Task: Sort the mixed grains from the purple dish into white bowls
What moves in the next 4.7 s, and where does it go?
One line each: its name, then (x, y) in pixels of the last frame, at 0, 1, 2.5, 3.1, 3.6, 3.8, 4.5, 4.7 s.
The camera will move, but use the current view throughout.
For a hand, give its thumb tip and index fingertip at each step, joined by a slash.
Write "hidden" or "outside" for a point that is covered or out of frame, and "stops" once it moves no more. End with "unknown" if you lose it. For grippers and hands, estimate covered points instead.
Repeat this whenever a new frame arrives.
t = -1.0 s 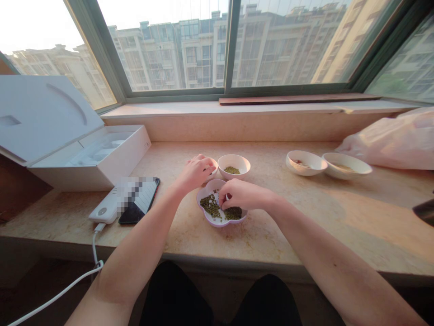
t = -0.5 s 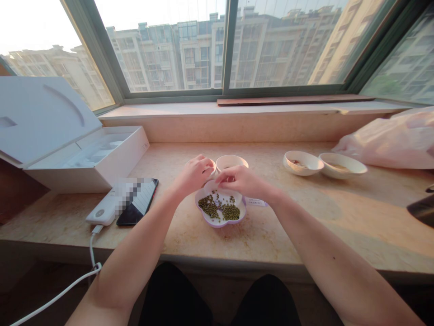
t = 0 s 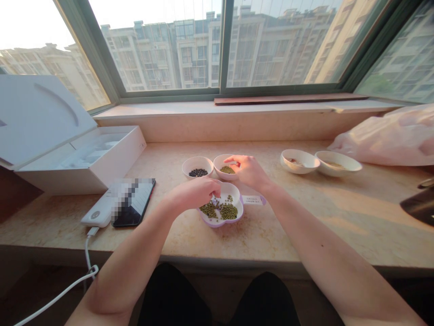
left hand: (207, 195)/(215, 203) (207, 209)/(206, 217) (199, 172)/(197, 177) (200, 170)/(199, 179) (223, 198)/(227, 202) (222, 205)/(225, 209) (201, 202)/(205, 209) (202, 199)/(205, 207)
right hand: (231, 166)/(224, 165) (226, 185)/(217, 189) (216, 206)/(220, 206) (223, 165)/(221, 168) (232, 163)/(226, 163) (231, 164)/(227, 164) (226, 168)/(221, 171) (225, 168)/(219, 172)

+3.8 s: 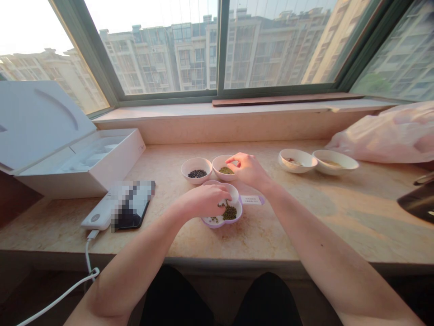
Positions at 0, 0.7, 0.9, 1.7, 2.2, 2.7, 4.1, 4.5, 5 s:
left hand: (221, 206)/(224, 209) (201, 203)/(204, 209) (202, 200)/(205, 208) unknown
right hand: (230, 165)/(226, 165) (225, 169)/(219, 172) (224, 169)/(218, 173) (222, 185)/(214, 190) (224, 187)/(215, 192) (223, 191)/(214, 198) (210, 202)/(212, 203) (216, 176)/(213, 179) (225, 171)/(217, 173)

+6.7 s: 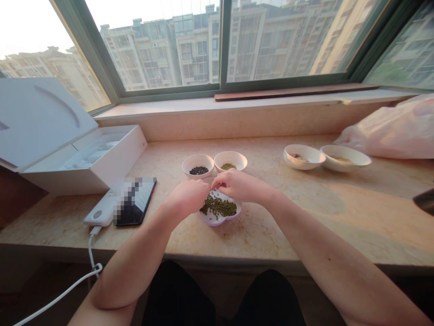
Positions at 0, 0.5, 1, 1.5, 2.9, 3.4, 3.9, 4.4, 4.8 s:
left hand: (198, 200)/(201, 205) (202, 177)/(199, 180) (200, 171)/(200, 173) (199, 171)/(199, 175) (200, 199)/(203, 204) (198, 198)/(202, 203) (193, 200)/(195, 202) unknown
right hand: (221, 188)/(211, 195) (212, 213)/(206, 201) (210, 205)/(210, 204) (212, 199)/(215, 205) (227, 165)/(225, 170) (223, 169)/(222, 173) stops

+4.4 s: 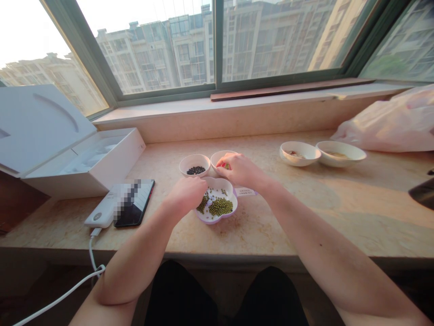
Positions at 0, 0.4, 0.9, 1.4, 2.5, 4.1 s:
right hand: (220, 169)/(216, 172) (221, 170)/(216, 173) (220, 170)/(217, 174) (206, 206)/(201, 201) (211, 203)/(215, 203) (224, 161)/(223, 162)

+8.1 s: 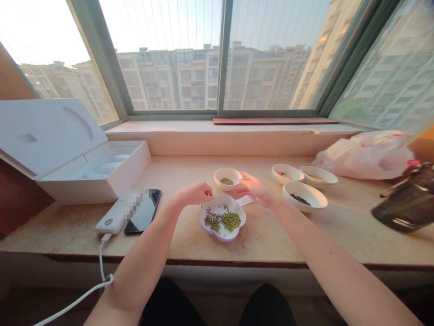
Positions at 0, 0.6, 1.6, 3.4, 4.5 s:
white bowl of green mung beans: (228, 179) (208, 178) (214, 180) stops
left hand: (208, 199)/(209, 205) (205, 200)/(204, 207) (206, 205)/(206, 209) (226, 212)/(228, 219) (204, 176)/(206, 178)
right hand: (238, 182)/(237, 174) (218, 178)/(213, 172) (245, 209)/(241, 214) (299, 191)/(308, 197) (229, 187)/(226, 185)

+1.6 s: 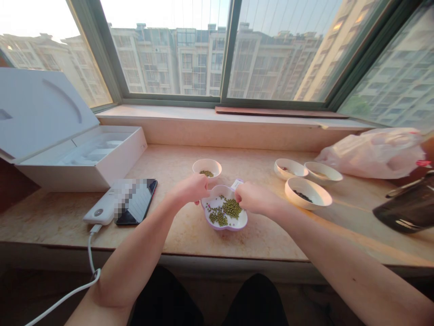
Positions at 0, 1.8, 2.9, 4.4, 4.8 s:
left hand: (204, 198)/(204, 203) (225, 206)/(227, 214) (203, 167)/(205, 170) (204, 169)/(202, 175) (202, 191)/(195, 198)
right hand: (244, 204)/(240, 209) (301, 188)/(310, 194) (229, 180)/(226, 178) (212, 209)/(211, 216) (210, 206)/(213, 213)

